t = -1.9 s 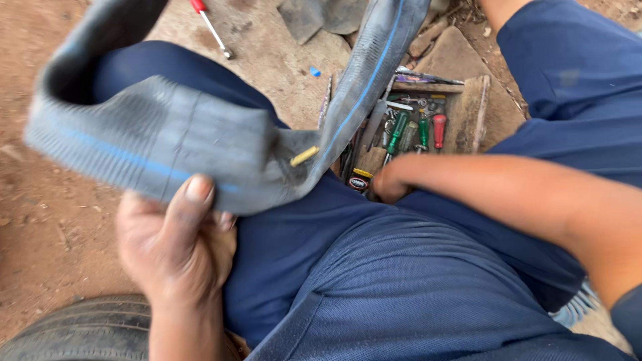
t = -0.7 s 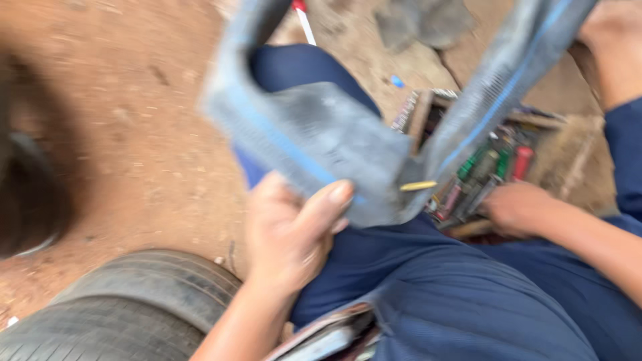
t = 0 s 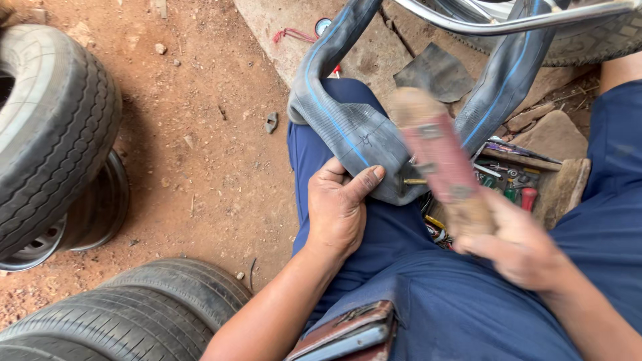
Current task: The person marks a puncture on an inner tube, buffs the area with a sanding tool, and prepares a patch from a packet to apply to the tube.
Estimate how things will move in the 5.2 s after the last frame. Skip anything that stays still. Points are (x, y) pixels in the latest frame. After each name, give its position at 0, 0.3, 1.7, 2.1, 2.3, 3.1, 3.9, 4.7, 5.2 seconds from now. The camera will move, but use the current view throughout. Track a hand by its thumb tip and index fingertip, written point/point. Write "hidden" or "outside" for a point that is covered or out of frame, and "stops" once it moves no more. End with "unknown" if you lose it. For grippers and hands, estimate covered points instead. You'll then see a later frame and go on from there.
gray inner tube with blue stripe: (376, 145) (377, 148) (358, 144) (351, 147) (372, 148) (360, 149) (374, 145) (355, 139) (353, 139)
wooden stick wrapped in red sandpaper: (441, 165) (461, 163) (379, 102) (399, 159) (404, 85) (406, 164) (443, 90) (383, 128) (385, 136)
left hand: (379, 171)/(376, 154) (379, 178)/(377, 161) (386, 183)/(386, 165) (383, 182)/(382, 164) (380, 181)/(378, 158) (381, 183)/(382, 160) (380, 183)/(378, 157) (386, 181)/(386, 157) (385, 179)/(386, 157)
right hand: (463, 239)/(453, 204) (457, 232)/(480, 173) (406, 183)/(429, 124) (416, 210)/(440, 153) (419, 167)/(445, 96) (420, 213)/(450, 157) (439, 168)/(473, 101) (406, 200)/(427, 141) (411, 200)/(429, 144)

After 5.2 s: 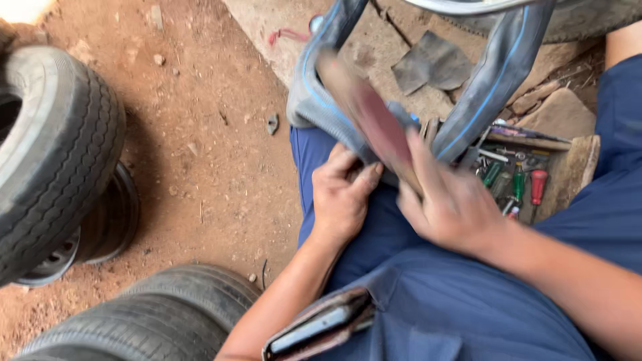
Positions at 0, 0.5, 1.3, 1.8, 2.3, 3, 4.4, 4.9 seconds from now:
gray inner tube with blue stripe: (346, 128) (348, 126) (378, 132) (378, 131) (370, 130) (359, 129) (358, 136) (357, 134)
wooden stick wrapped in red sandpaper: (376, 122) (378, 116) (478, 117) (463, 124) (438, 151) (366, 85) (378, 109) (372, 98)
right hand: (408, 185)/(420, 127) (407, 186)/(422, 124) (452, 186)/(457, 147) (443, 187)/(451, 135) (448, 189)/(461, 138) (405, 166)/(421, 101) (409, 187)/(424, 125) (410, 181)/(427, 118)

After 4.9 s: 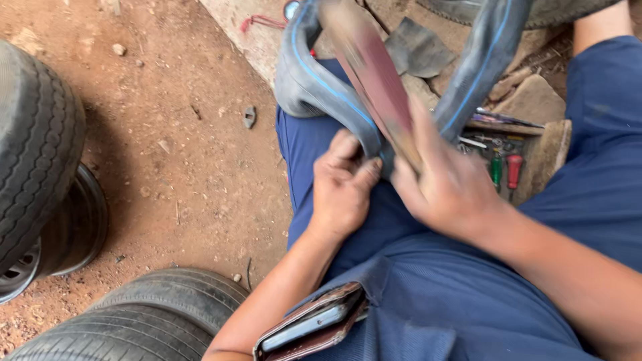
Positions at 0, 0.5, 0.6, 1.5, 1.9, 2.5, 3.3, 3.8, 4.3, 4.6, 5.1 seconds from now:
gray inner tube with blue stripe: (356, 120) (360, 116) (366, 123) (365, 123) (365, 123) (363, 130) (374, 135) (368, 133) (365, 132) (374, 128) (375, 126)
wooden stick wrapped in red sandpaper: (373, 80) (375, 81) (381, 58) (387, 84) (423, 153) (384, 93) (463, 124) (434, 146) (418, 153) (417, 61) (428, 65)
left hand: (381, 161)/(381, 130) (383, 162)/(389, 134) (382, 163)/(388, 132) (381, 164)/(389, 136) (382, 165)/(385, 131) (378, 169)/(387, 135) (378, 171)/(380, 135) (379, 172)/(384, 138) (381, 168)/(385, 143) (380, 163)/(385, 134) (380, 166)/(382, 131)
right hand: (411, 169)/(432, 103) (410, 168)/(431, 103) (415, 143)/(444, 74) (411, 164)/(438, 93) (443, 194)/(475, 133) (412, 173)/(438, 105) (450, 183)/(478, 123) (442, 191)/(470, 132) (440, 191)/(471, 127) (427, 128)/(461, 53) (425, 143)/(465, 74)

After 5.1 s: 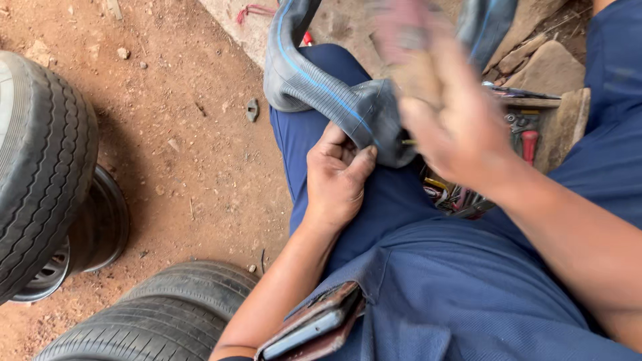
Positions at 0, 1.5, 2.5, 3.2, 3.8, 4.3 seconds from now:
wooden stick wrapped in red sandpaper: (409, 42) (432, 33) (445, 35) (399, 112) (417, 130) (414, 128)
right hand: (416, 124)/(448, 47) (419, 127)/(448, 43) (432, 141)/(456, 72) (424, 177)/(443, 116) (444, 191)/(464, 132) (437, 188)/(455, 130)

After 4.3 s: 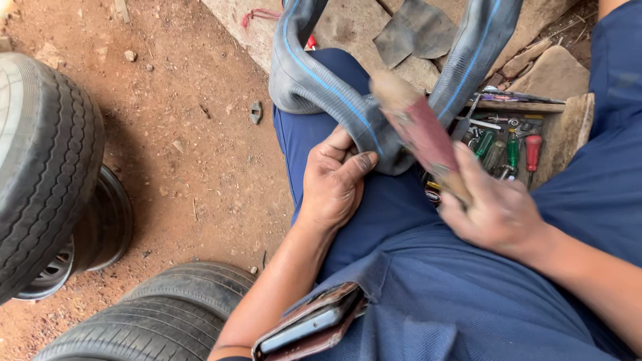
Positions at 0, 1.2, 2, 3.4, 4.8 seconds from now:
wooden stick wrapped in red sandpaper: (421, 132) (432, 136) (391, 51) (367, 60) (397, 92)
left hand: (375, 158)/(377, 120) (378, 158)/(382, 126) (379, 157)/(380, 124) (388, 152)/(388, 133) (384, 152)/(386, 122)
right hand: (444, 191)/(462, 134) (447, 185)/(472, 125) (419, 130)/(448, 54) (410, 155)/(437, 85) (416, 171)/(445, 107)

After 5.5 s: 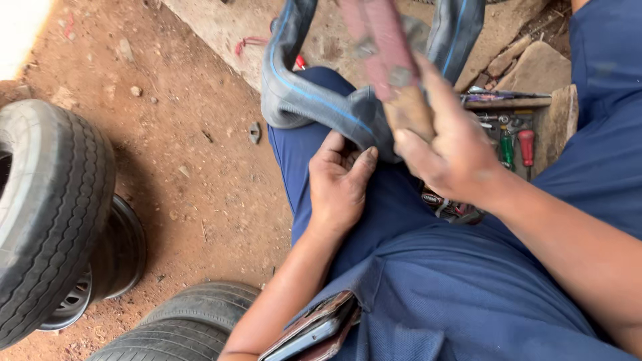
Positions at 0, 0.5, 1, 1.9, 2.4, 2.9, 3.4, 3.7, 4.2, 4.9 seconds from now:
gray inner tube with blue stripe: (361, 117) (357, 123) (357, 124) (365, 128) (362, 128) (356, 131) (352, 132) stops
wooden stick wrapped in red sandpaper: (383, 55) (412, 140) (414, 140) (467, 101) (465, 102) (429, 127) (420, 117) (352, 64) (363, 62) (404, 135)
left hand: (376, 150)/(370, 129) (381, 156)/(381, 139) (380, 158)/(381, 137) (375, 160)/(374, 135) (375, 161)/(375, 141) (372, 163)/(367, 136) (368, 162)/(365, 136) (368, 160)/(365, 134) (367, 159)/(361, 127) (371, 161)/(367, 129)
right hand: (401, 136)/(426, 54) (433, 194)/(454, 132) (431, 194)/(452, 127) (438, 178)/(463, 114) (436, 177)/(457, 105) (428, 173)/(449, 98) (425, 171)/(440, 103) (390, 129)/(401, 57) (395, 130)/(411, 56) (428, 183)/(443, 119)

